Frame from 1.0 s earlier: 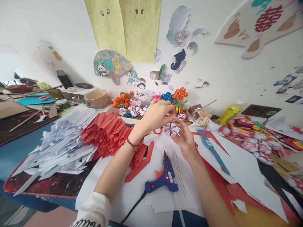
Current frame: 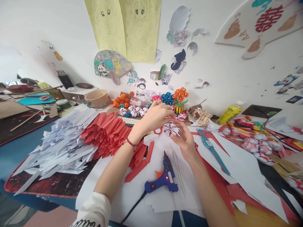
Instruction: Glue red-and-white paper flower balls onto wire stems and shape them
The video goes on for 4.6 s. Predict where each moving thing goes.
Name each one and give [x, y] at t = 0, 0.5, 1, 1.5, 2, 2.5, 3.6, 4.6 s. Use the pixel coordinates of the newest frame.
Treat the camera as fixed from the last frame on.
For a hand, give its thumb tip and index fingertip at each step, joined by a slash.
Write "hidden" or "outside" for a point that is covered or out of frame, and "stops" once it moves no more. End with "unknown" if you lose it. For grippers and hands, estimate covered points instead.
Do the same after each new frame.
thin wire stem: [190, 110] [185, 113] [184, 111] [185, 111] [186, 111] [192, 108] [192, 110] [185, 98]
left hand: [172, 117]/[172, 120] [172, 117]/[169, 121] [168, 112]/[166, 116] [172, 115]/[171, 119] [173, 117]/[170, 121] [172, 116]/[170, 120] [168, 112]/[168, 113] [185, 108]/[179, 116]

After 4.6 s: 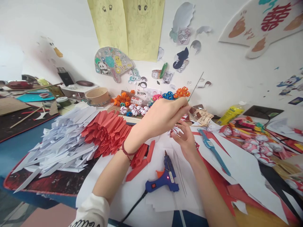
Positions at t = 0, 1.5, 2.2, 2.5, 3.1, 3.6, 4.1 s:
red-and-white paper flower ball: [176, 131] [171, 131] [168, 135] [168, 136] [169, 136] stops
thin wire stem: [190, 96] [189, 94] [186, 93] [185, 94] [181, 92] stops
left hand: [190, 107]/[183, 115] [186, 107]/[178, 114] [185, 106]/[175, 114] [185, 105]/[175, 114] [182, 102]/[173, 114] stops
right hand: [172, 133]/[177, 121] [167, 138]/[171, 123] [164, 143]/[166, 127] [164, 143]/[165, 129] [164, 143]/[166, 129] stops

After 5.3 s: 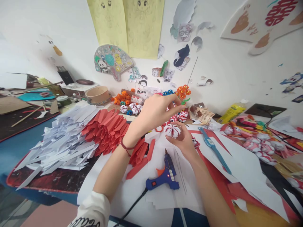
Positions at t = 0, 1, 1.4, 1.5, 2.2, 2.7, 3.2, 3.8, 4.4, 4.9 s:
red-and-white paper flower ball: [172, 130] [173, 131] [177, 135] [177, 136] [178, 139] hidden hidden [173, 146] [172, 144] [168, 137]
thin wire stem: [187, 88] [191, 97] [196, 98] [195, 100] [188, 113] [180, 126] [213, 132] [171, 138] [169, 141] [172, 69]
left hand: [184, 106]/[179, 108] [189, 112]/[180, 117] [196, 121]/[189, 123] [198, 124]/[191, 127] [190, 142]/[182, 142] [203, 117]/[197, 125] [189, 125]/[188, 131] [178, 137]/[174, 139] [165, 139]/[167, 137] [178, 104]/[170, 111]
right hand: [167, 136]/[173, 124] [166, 136]/[171, 122] [168, 136]/[175, 125] [169, 138]/[175, 126] [172, 141]/[177, 128] [169, 145]/[180, 130] [168, 143]/[167, 127] [175, 161]/[168, 133] [175, 157]/[166, 132] [176, 142]/[164, 127]

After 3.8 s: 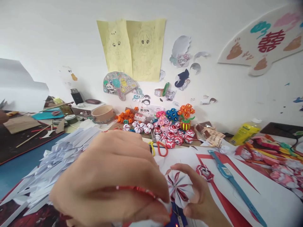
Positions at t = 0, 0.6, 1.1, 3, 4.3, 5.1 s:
red-and-white paper flower ball: [179, 188] [178, 184] [173, 173] hidden [189, 148] hidden
thin wire stem: [174, 216] [172, 211] [173, 104] [109, 132] hidden hidden
left hand: [183, 218]/[178, 215] [167, 206]/[170, 201] [181, 141]/[173, 148] [187, 217]/outside [194, 162]/[203, 129] [176, 135]/[197, 131]
right hand: [184, 214]/[172, 167] [183, 208]/[171, 165] [183, 185]/[168, 158] unknown

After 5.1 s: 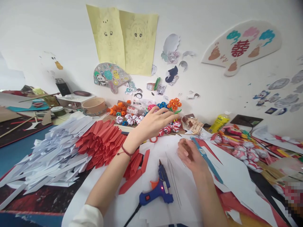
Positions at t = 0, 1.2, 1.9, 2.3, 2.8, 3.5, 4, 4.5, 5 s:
red-and-white paper flower ball: hidden [185, 116] [163, 90] [167, 89] [174, 90] [183, 99] [185, 102] [185, 102] [184, 100]
thin wire stem: hidden [192, 136] [174, 122] [167, 123] [169, 126] [168, 132] stops
left hand: [164, 120]/[179, 116] [198, 136]/[195, 137] [174, 111]/[176, 113] [172, 111]/[174, 115] [174, 112]/[178, 117] [176, 117]/[178, 123] [176, 119]/[176, 127] [174, 121]/[178, 125] [180, 119]/[179, 127]
right hand: [185, 138]/[179, 143] [191, 136]/[185, 140] [181, 131]/[181, 127] [173, 112]/[168, 111] [177, 108]/[171, 109] [189, 104]/[193, 90] [185, 107]/[191, 92] [184, 108]/[191, 93] [188, 105]/[191, 91]

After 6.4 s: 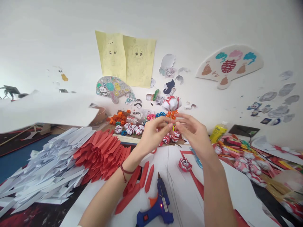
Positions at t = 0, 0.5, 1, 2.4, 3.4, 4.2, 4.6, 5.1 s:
red-and-white paper flower ball: [171, 103] [158, 99] [155, 109] hidden hidden hidden hidden hidden
thin wire stem: [169, 142] [164, 136] [170, 132] hidden hidden hidden hidden hidden
left hand: [174, 125]/[175, 124] [165, 118]/[166, 117] [162, 122]/[162, 116] [138, 126]/[135, 123] unknown
right hand: [176, 122]/[176, 115] [163, 134]/[163, 137] [167, 127]/[168, 130] [176, 127]/[171, 133] [171, 133]/[168, 139] [174, 130]/[173, 137] [177, 131]/[175, 138] [193, 127]/[188, 130]

